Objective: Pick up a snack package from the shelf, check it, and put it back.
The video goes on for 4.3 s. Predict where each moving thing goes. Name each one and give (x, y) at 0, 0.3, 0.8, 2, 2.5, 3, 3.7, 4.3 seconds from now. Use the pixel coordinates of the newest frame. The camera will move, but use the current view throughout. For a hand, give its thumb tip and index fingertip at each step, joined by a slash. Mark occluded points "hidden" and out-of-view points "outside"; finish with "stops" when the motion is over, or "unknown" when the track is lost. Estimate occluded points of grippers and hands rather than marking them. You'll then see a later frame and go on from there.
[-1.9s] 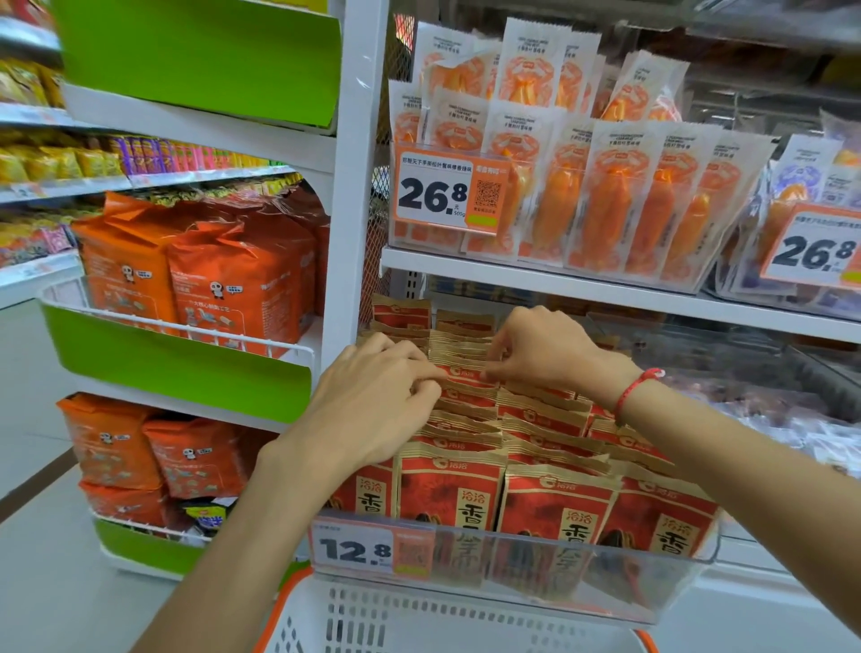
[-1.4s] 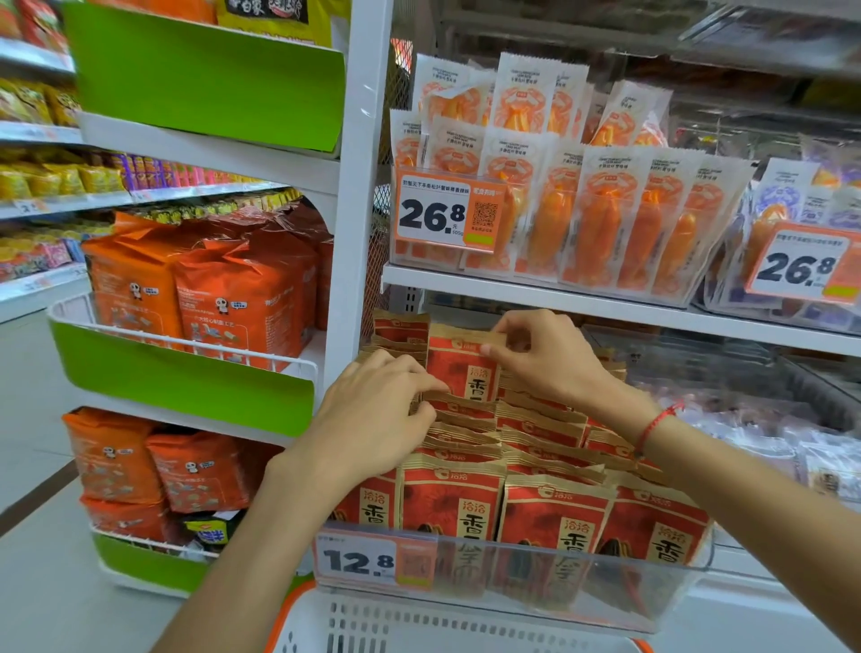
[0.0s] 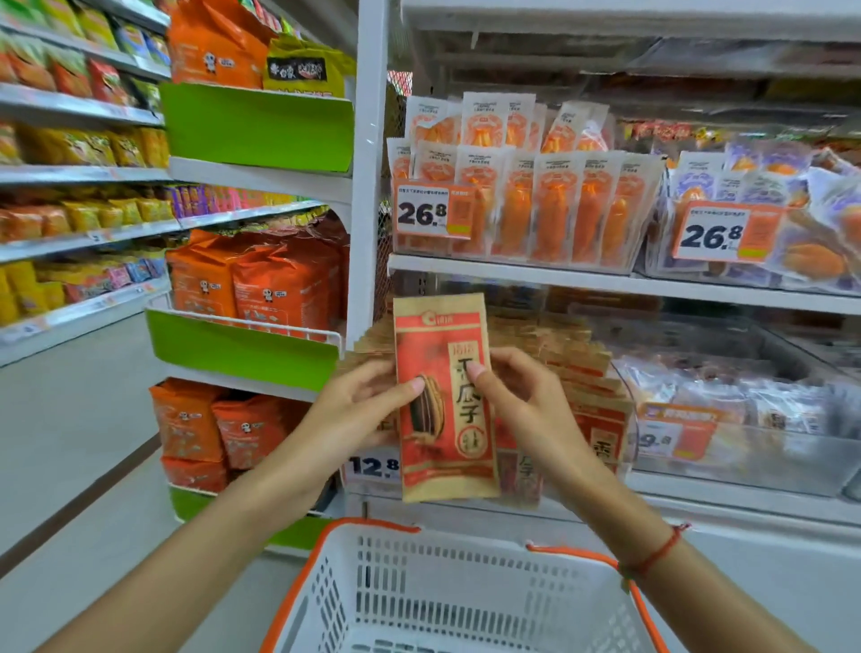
red and tan sunflower seed packet: (445, 397) (447, 476) (472, 498) (438, 442) (472, 477) (459, 466) (484, 480) (469, 453)
left hand: (422, 380)/(427, 364) (429, 450)/(435, 435) (455, 466)/(459, 453) (416, 427)/(423, 417) (452, 455)/(456, 443) (442, 452)/(443, 442) (433, 430)/(454, 446) (450, 451)/(453, 429)
right hand: (470, 366)/(460, 361) (448, 442)/(450, 416) (494, 420)/(466, 443) (467, 480)/(474, 417) (494, 411)/(507, 431) (448, 475)/(486, 409) (469, 492)/(469, 439) (494, 440)/(466, 446)

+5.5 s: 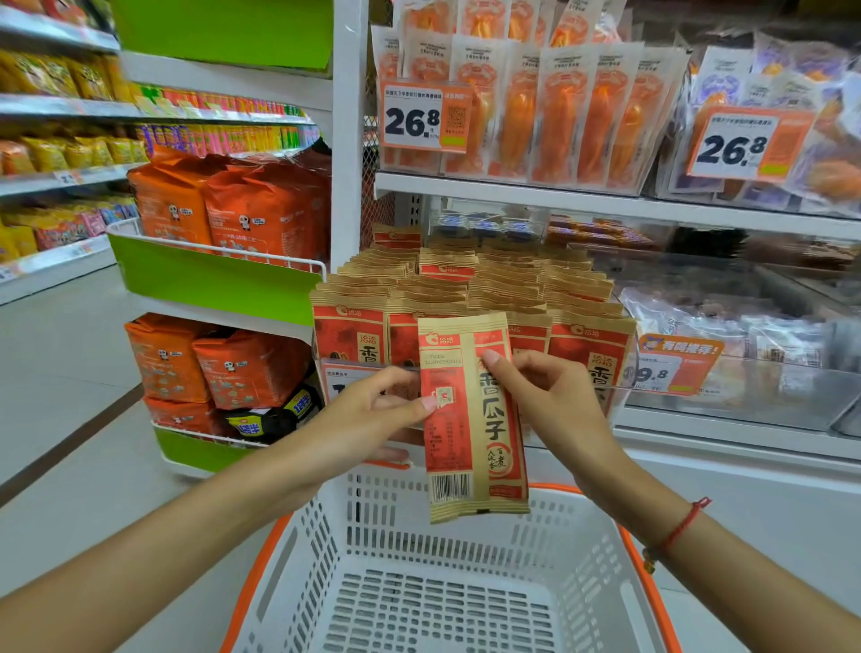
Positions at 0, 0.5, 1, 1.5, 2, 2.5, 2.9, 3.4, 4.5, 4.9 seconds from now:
red and tan sunflower seed packet: (472, 415) (437, 355) (430, 340) (444, 351) (462, 346) (453, 370) (443, 336) (441, 170) (447, 251) (440, 267)
left hand: (439, 396)/(442, 383) (407, 349)/(411, 335) (399, 340)/(402, 326) (415, 353)/(414, 333) (444, 370)/(441, 351) (419, 363)/(429, 339) (415, 335)/(413, 312) (417, 188)/(410, 168) (423, 224)/(414, 243) (425, 234)/(426, 235)
right hand: (486, 353)/(483, 382) (463, 370)/(477, 331) (473, 391)/(470, 313) (471, 376)/(482, 347) (452, 394)/(478, 320) (480, 370)/(431, 372) (472, 334)/(444, 326) (459, 169)/(463, 137) (457, 221)/(463, 222) (450, 244)/(451, 247)

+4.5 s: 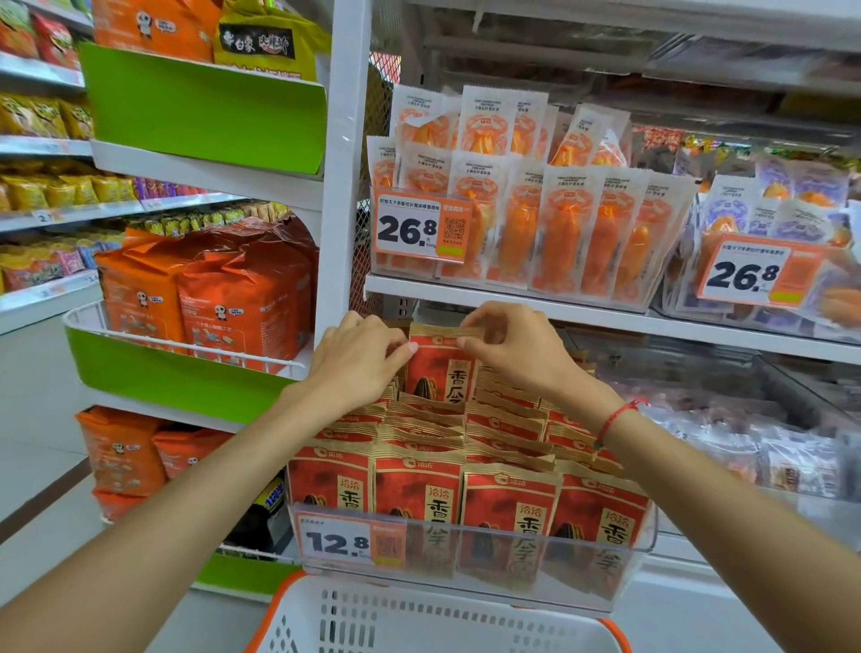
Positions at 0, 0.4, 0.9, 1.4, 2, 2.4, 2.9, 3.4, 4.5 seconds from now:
red and tan sunflower seed packet: (441, 366) (434, 383) (431, 403) hidden hidden hidden hidden hidden hidden
red and tan sunflower seed packet: hidden hidden hidden (444, 357) (439, 361) (455, 334) (492, 455) (411, 621) (452, 613)
left hand: (417, 339)/(406, 352) (418, 349)/(419, 347) (419, 369)/(415, 371) (423, 344)/(424, 346) (423, 341)/(425, 332) (428, 300)/(433, 277) (451, 390)/(458, 368) (386, 546)/(399, 519) (421, 544)/(420, 530)
right hand: (454, 336)/(460, 336) (445, 358)/(446, 357) (445, 375)/(444, 376) (460, 357)/(464, 354) (457, 343)/(460, 345) (471, 331)/(466, 317) (522, 366)/(500, 392) (445, 532)/(437, 571) (488, 512)/(468, 523)

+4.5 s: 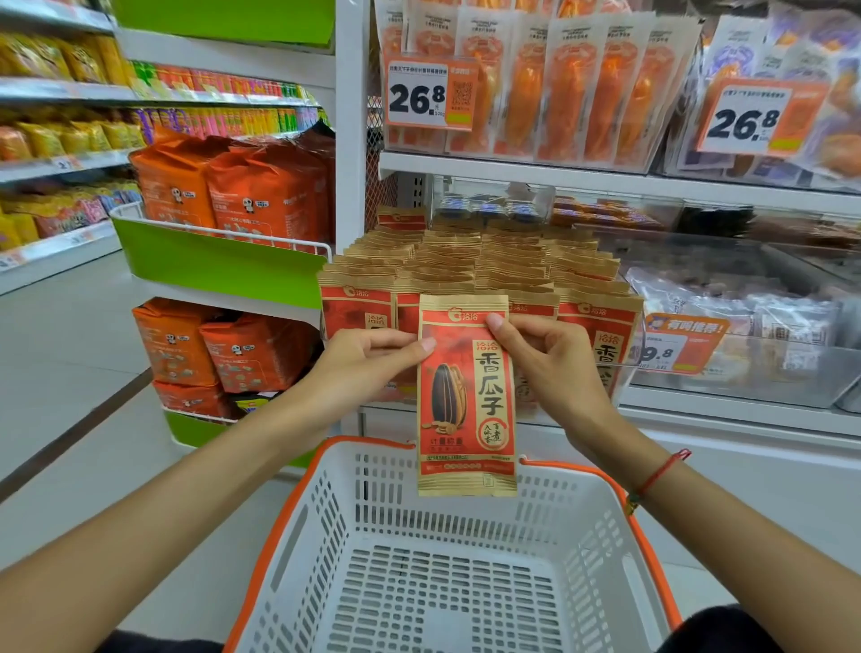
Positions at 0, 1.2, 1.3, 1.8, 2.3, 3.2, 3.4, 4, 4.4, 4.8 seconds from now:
red and tan sunflower seed packet: (465, 396) (431, 325) (432, 326) (450, 306) (434, 292) (477, 372) (473, 372) (438, 333) (440, 333) (453, 339)
left hand: (438, 340)/(437, 340) (409, 308)/(410, 294) (409, 309)/(412, 295) (423, 309)/(403, 289) (438, 296)/(455, 294) (454, 350)/(454, 328) (450, 348)/(450, 324) (406, 311)/(410, 306) (412, 312)/(409, 307) (459, 340)/(433, 333)
right hand: (494, 319)/(477, 336) (474, 394)/(468, 312) (475, 394)/(468, 314) (447, 365)/(468, 328) (433, 368)/(441, 302) (503, 309)/(523, 310) (502, 310)/(521, 308) (468, 367)/(471, 282) (463, 365)/(477, 281) (442, 386)/(470, 289)

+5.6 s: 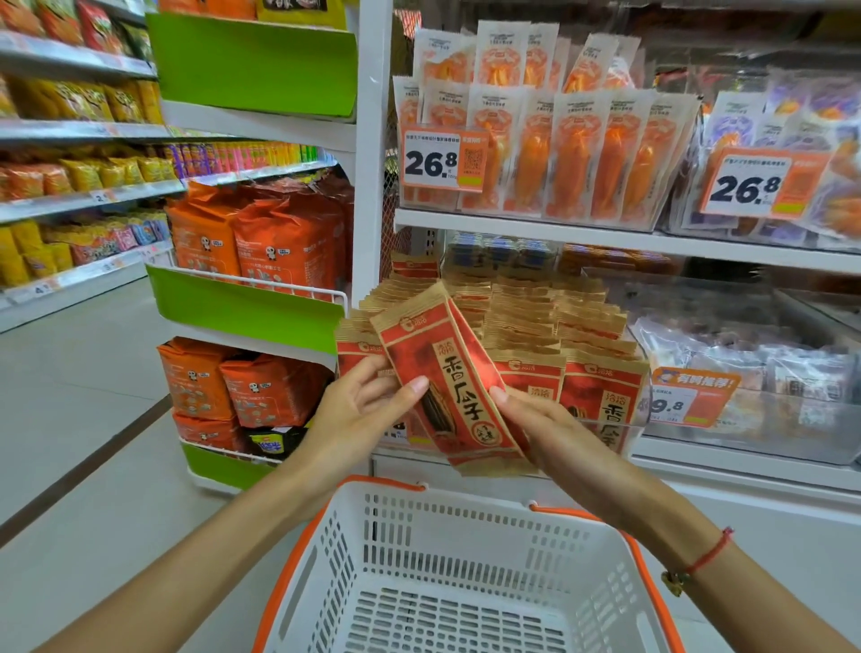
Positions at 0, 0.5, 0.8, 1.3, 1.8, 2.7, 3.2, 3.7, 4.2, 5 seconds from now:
red and tan sunflower seed packet: (451, 380) (466, 235) (447, 228) (443, 252) (460, 287) (463, 303) hidden hidden hidden hidden
red and tan sunflower seed packet: hidden hidden hidden hidden hidden hidden (469, 281) (467, 289) (466, 273) (469, 327)
left hand: (424, 380)/(424, 355) (435, 244)/(433, 237) (437, 241)/(424, 228) (422, 248)/(422, 248) (442, 266)/(447, 248) (444, 280)/(447, 282) (441, 281)/(442, 278) (451, 272)/(451, 273) (452, 262)/(443, 232) (443, 314)/(452, 293)
right hand: (488, 389)/(447, 386) (494, 214)/(462, 239) (465, 246)/(460, 217) (451, 260)/(457, 247) (476, 276)/(474, 274) (475, 300)/(474, 300) (498, 285)/(488, 269) (484, 282)/(485, 276) (483, 276)/(481, 272) (495, 298)/(483, 294)

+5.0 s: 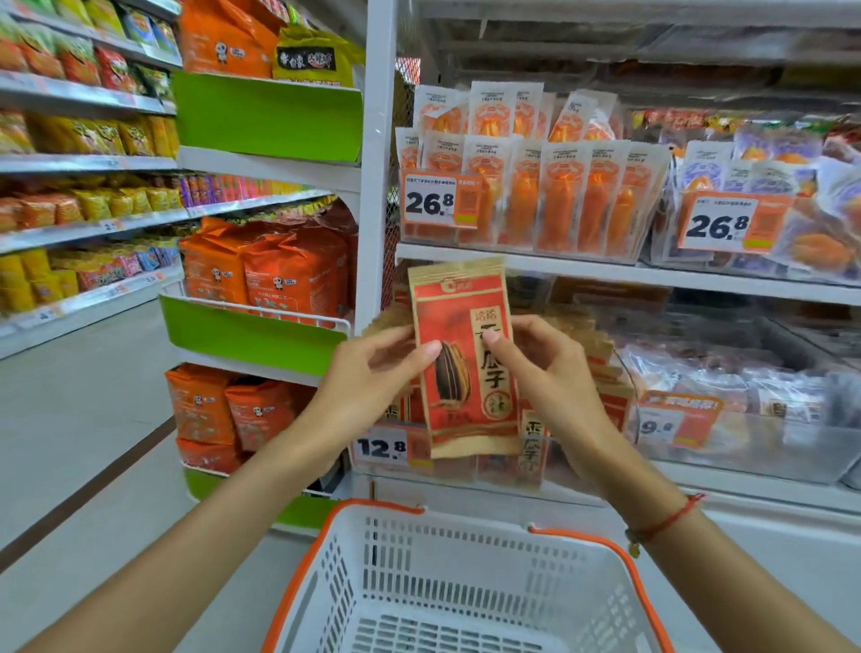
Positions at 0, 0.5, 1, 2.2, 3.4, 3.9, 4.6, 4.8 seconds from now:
red and tan sunflower seed packet: (465, 358) (460, 486) (454, 495) (429, 414) (451, 431) (441, 433) (464, 451) (430, 403)
left hand: (441, 347)/(449, 327) (441, 460)/(449, 438) (435, 442)/(439, 440) (411, 422)/(413, 406) (440, 427)/(464, 411) (440, 440)/(444, 419) (442, 459)/(452, 427) (414, 422)/(419, 395)
right hand: (489, 332)/(478, 328) (465, 422)/(460, 430) (473, 415)/(459, 439) (462, 465)/(454, 429) (453, 475)/(457, 416) (469, 424)/(439, 430) (488, 413)/(474, 418) (466, 442)/(459, 418)

